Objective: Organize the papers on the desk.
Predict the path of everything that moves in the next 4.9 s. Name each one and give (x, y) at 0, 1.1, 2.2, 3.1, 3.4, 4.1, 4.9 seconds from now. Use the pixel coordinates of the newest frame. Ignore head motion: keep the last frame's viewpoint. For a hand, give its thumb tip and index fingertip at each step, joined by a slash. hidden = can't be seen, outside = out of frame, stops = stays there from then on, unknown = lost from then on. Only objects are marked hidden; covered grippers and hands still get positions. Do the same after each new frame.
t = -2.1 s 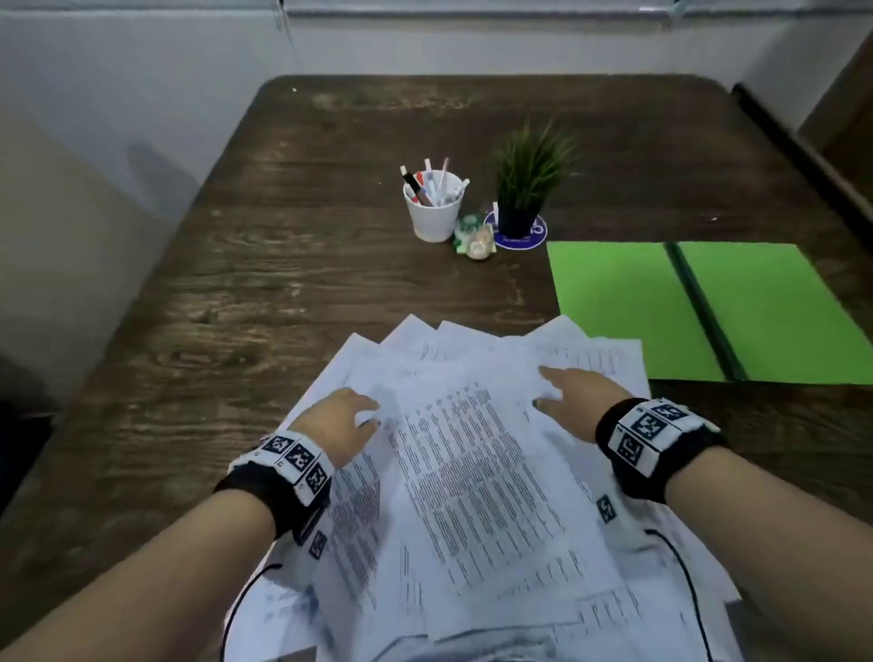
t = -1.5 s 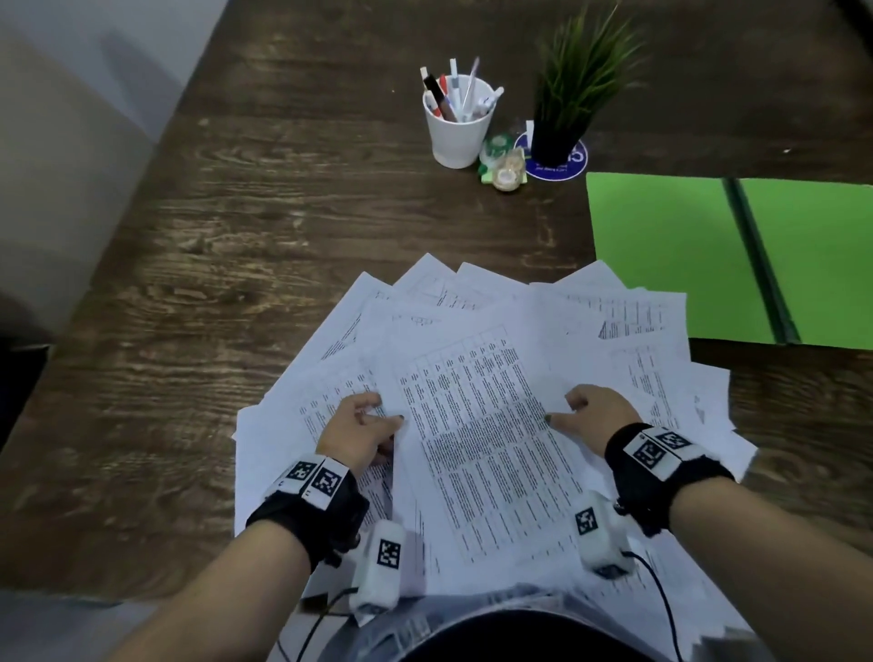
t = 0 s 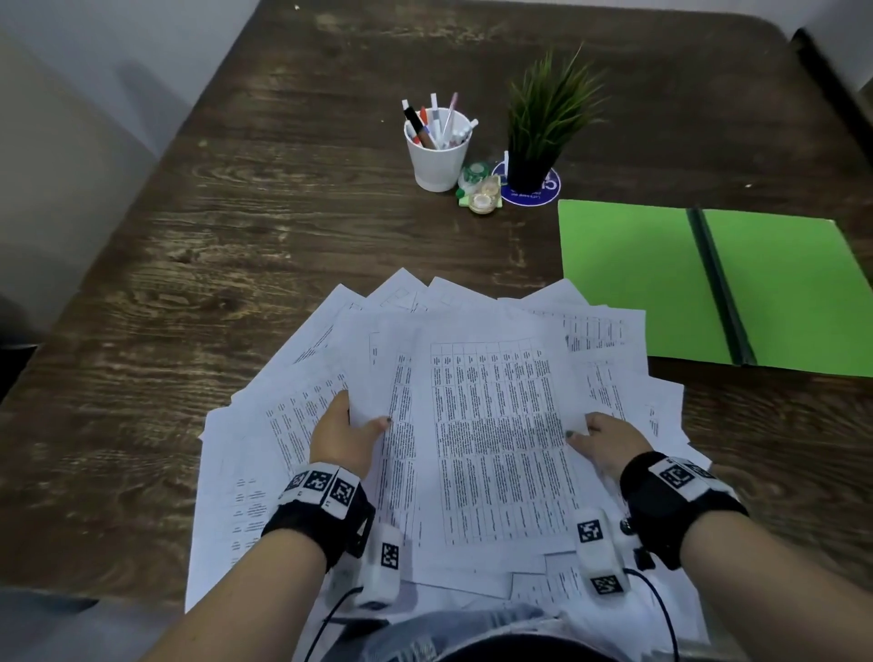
stack of printed papers: (499, 440) (450, 433) (542, 430) (538, 433) (515, 435) (452, 434) (425, 449)
printed table sheet: (402, 444) hidden (424, 444) (420, 426) (385, 423) hidden hidden
left hand: (384, 411)/(367, 400) (380, 405)/(389, 388) (394, 423)/(390, 430) (396, 404)/(386, 405) (357, 392)/(350, 382) (381, 407)/(379, 371) (364, 405)/(370, 381)
right hand: (563, 433)/(574, 429) (521, 427)/(520, 414) (602, 442)/(612, 443) (591, 441)/(596, 442) (573, 422)/(571, 424) (518, 410)/(516, 420) (488, 430)/(500, 424)

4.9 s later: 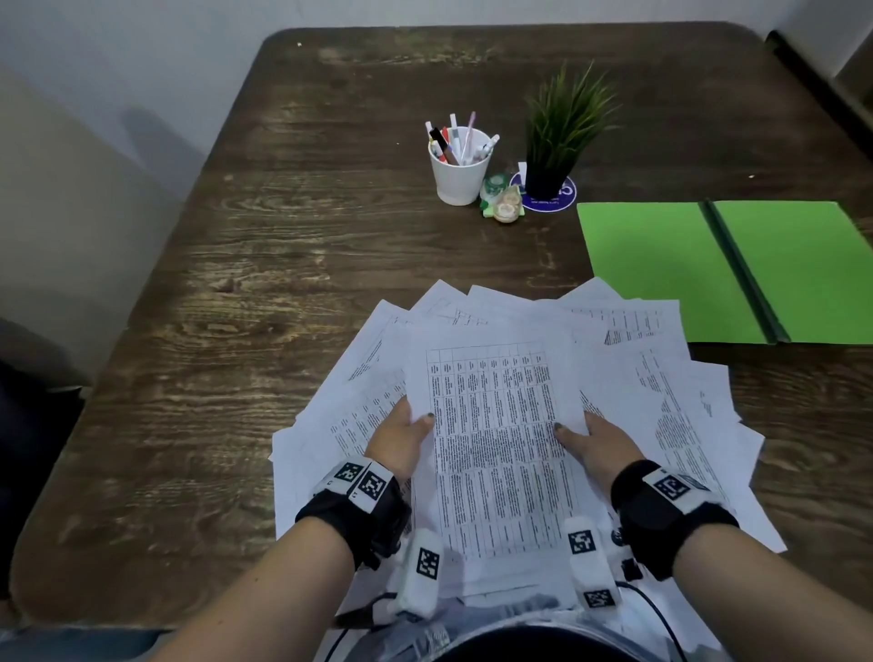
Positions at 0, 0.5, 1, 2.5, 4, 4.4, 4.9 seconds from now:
stack of printed papers: (498, 448) (558, 435) (553, 442) (594, 427) (592, 433) (555, 411) (514, 432)
printed table sheets: (362, 420) (408, 459) (427, 463) (460, 414) (467, 419) (444, 422) hidden
left hand: (430, 411)/(430, 389) (362, 431)/(339, 416) (369, 447)/(358, 450) (399, 418)/(392, 396) (420, 387)/(395, 379) (410, 396)/(400, 382) (417, 374)/(417, 372)
right hand: (554, 424)/(560, 419) (622, 427)/(638, 422) (612, 437)/(621, 426) (655, 413)/(668, 407) (652, 418)/(657, 420) (614, 394)/(613, 399) (580, 408)/(588, 409)

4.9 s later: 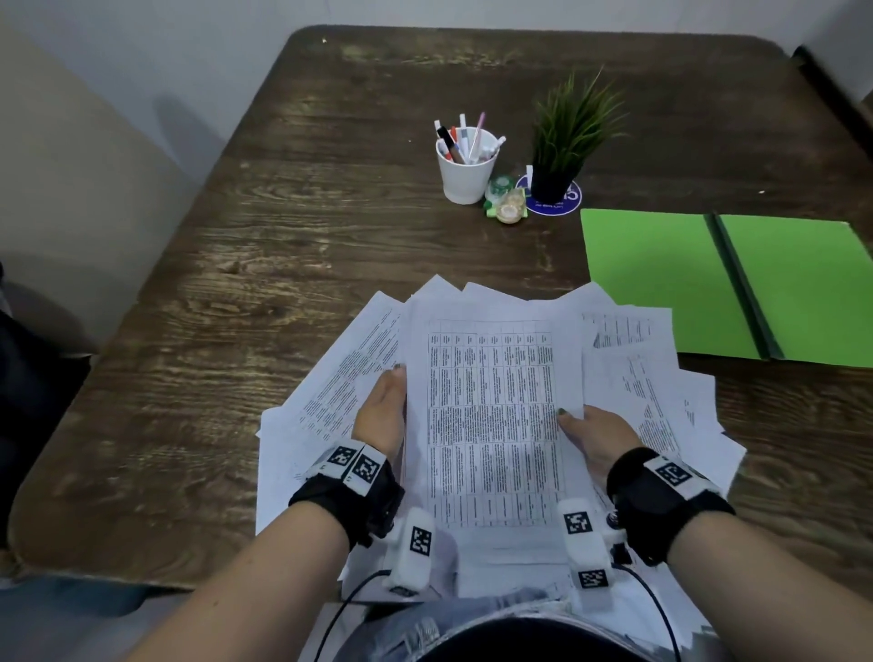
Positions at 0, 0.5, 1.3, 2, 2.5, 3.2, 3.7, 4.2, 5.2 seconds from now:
stack of printed papers: (492, 426) (491, 433) (592, 427) (594, 425) (597, 424) (596, 427) (595, 425) (598, 423) (585, 392)
few printed table sheets: hidden hidden (476, 415) (459, 408) (421, 389) (441, 409) (458, 408) (409, 397) (430, 400)
left hand: (399, 361)/(403, 360) (420, 402)/(422, 378) (425, 394)/(404, 385) (395, 383)/(385, 380) (328, 364)/(325, 333) (385, 393)/(337, 395) (413, 390)/(378, 389) (347, 370)/(338, 361) (380, 380)/(370, 370)
right hand: (561, 408)/(572, 411) (550, 425)/(553, 417) (653, 435)/(663, 436) (652, 440)/(658, 431) (647, 427)/(657, 426) (654, 438)/(655, 427) (654, 432)/(661, 424) (653, 435)/(661, 427) (642, 408)/(643, 394)

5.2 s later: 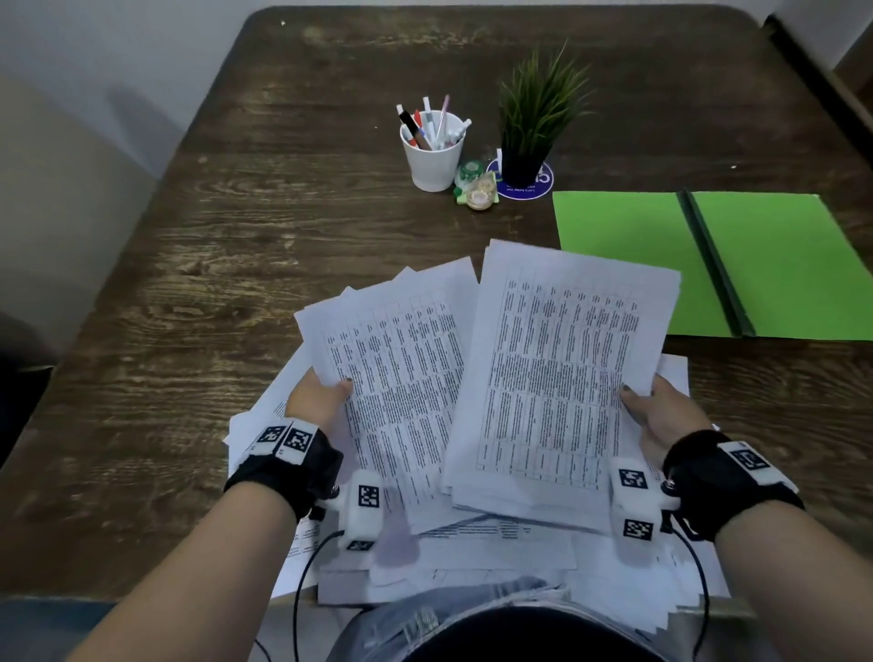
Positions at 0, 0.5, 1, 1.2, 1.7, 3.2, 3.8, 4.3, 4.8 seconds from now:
stack of printed papers: (559, 379) (498, 406) (487, 420) (489, 421) (593, 410) (591, 415) (598, 414) (607, 407) (605, 407)
few printed table sheets: (402, 396) (387, 369) hidden hidden hidden hidden hidden hidden hidden
few printed table sheets: hidden hidden hidden hidden (440, 408) (460, 447) (468, 492) (467, 480) (467, 479)
left hand: (350, 379)/(340, 369) (397, 374)/(404, 364) (419, 381)/(406, 351) (415, 378)/(414, 347) (395, 355)/(387, 333) (430, 398)/(424, 382) (440, 436)/(457, 401) (448, 442)/(451, 400) (452, 452)/(450, 402)
right hand: (616, 393)/(617, 379) (561, 392)/(551, 383) (562, 393)/(567, 390) (553, 409)/(555, 396) (657, 418)/(670, 410) (659, 426)/(669, 411) (635, 424)/(659, 421) (676, 428)/(672, 413) (670, 423)/(664, 406)

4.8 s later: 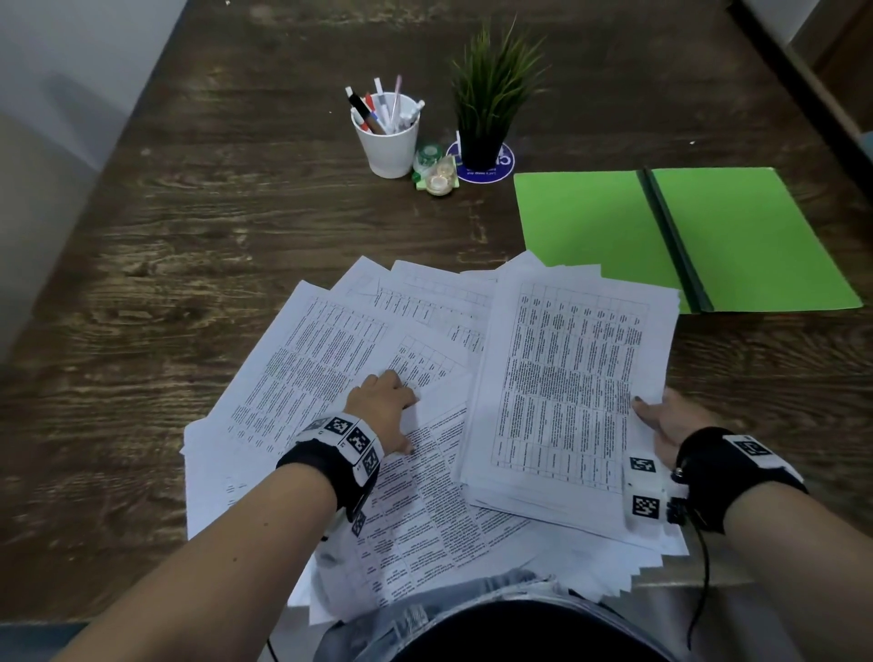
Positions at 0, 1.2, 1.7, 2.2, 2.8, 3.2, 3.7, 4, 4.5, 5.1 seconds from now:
stack of printed papers: (570, 390) hidden (577, 382) (579, 386) (548, 378) (471, 374) (476, 373) (531, 382) (573, 382) (589, 374)
few printed table sheets: (434, 471) (433, 483) (425, 475) (383, 405) (382, 334) hidden hidden hidden hidden hidden
few printed sheets: hidden hidden hidden (404, 583) (404, 583) (404, 583) (404, 583) (404, 583) (404, 583) (442, 485)
left hand: (417, 445)/(414, 395) (413, 473)/(414, 415) (394, 441)/(390, 418) (325, 389)/(311, 368) (316, 330)/(309, 317) (372, 355)/(358, 342) (391, 369)/(392, 345) (413, 403)/(415, 385) (420, 457)/(405, 396) (414, 418)/(398, 399)

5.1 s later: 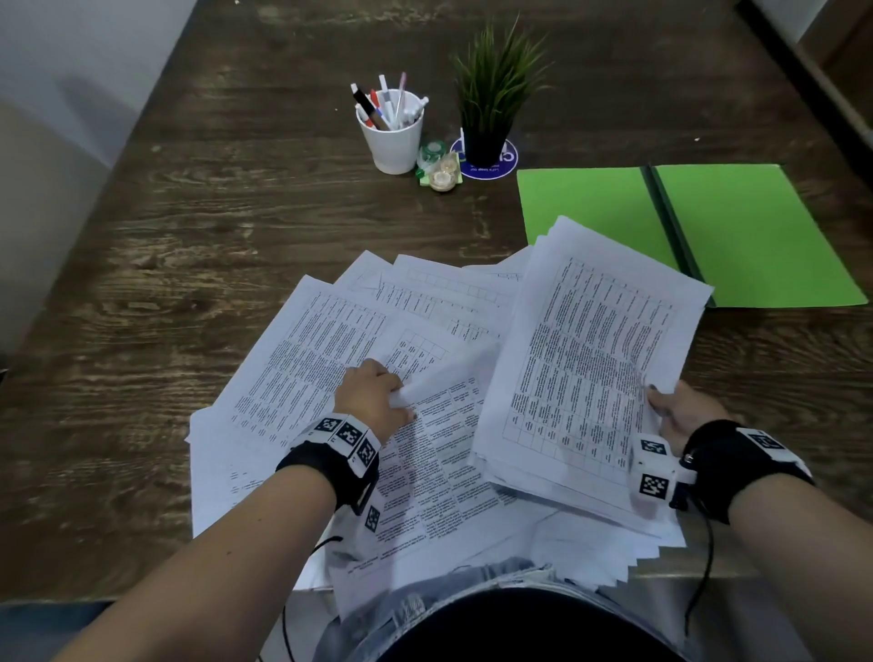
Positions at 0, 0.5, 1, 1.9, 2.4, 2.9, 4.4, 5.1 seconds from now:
stack of printed papers: (589, 369) (589, 366) (575, 388) (552, 328) (445, 344) (466, 328) (477, 302) (548, 385)
few printed sheets: (436, 464) (440, 452) (389, 417) (333, 333) hidden hidden hidden hidden
left hand: (415, 409)/(399, 391) (395, 410)/(396, 398) (333, 381)/(317, 368) (350, 310)/(353, 311) (372, 345)/(362, 326) (384, 336)/(379, 307) (383, 309)/(391, 289) (348, 385)/(335, 379)
right hand: (646, 387)/(642, 380) (643, 391)/(644, 378) (627, 393)/(633, 384) (576, 322)/(588, 322) (531, 322)/(537, 330) (542, 328)/(551, 312) (552, 305)/(546, 290) (617, 390)/(617, 390)

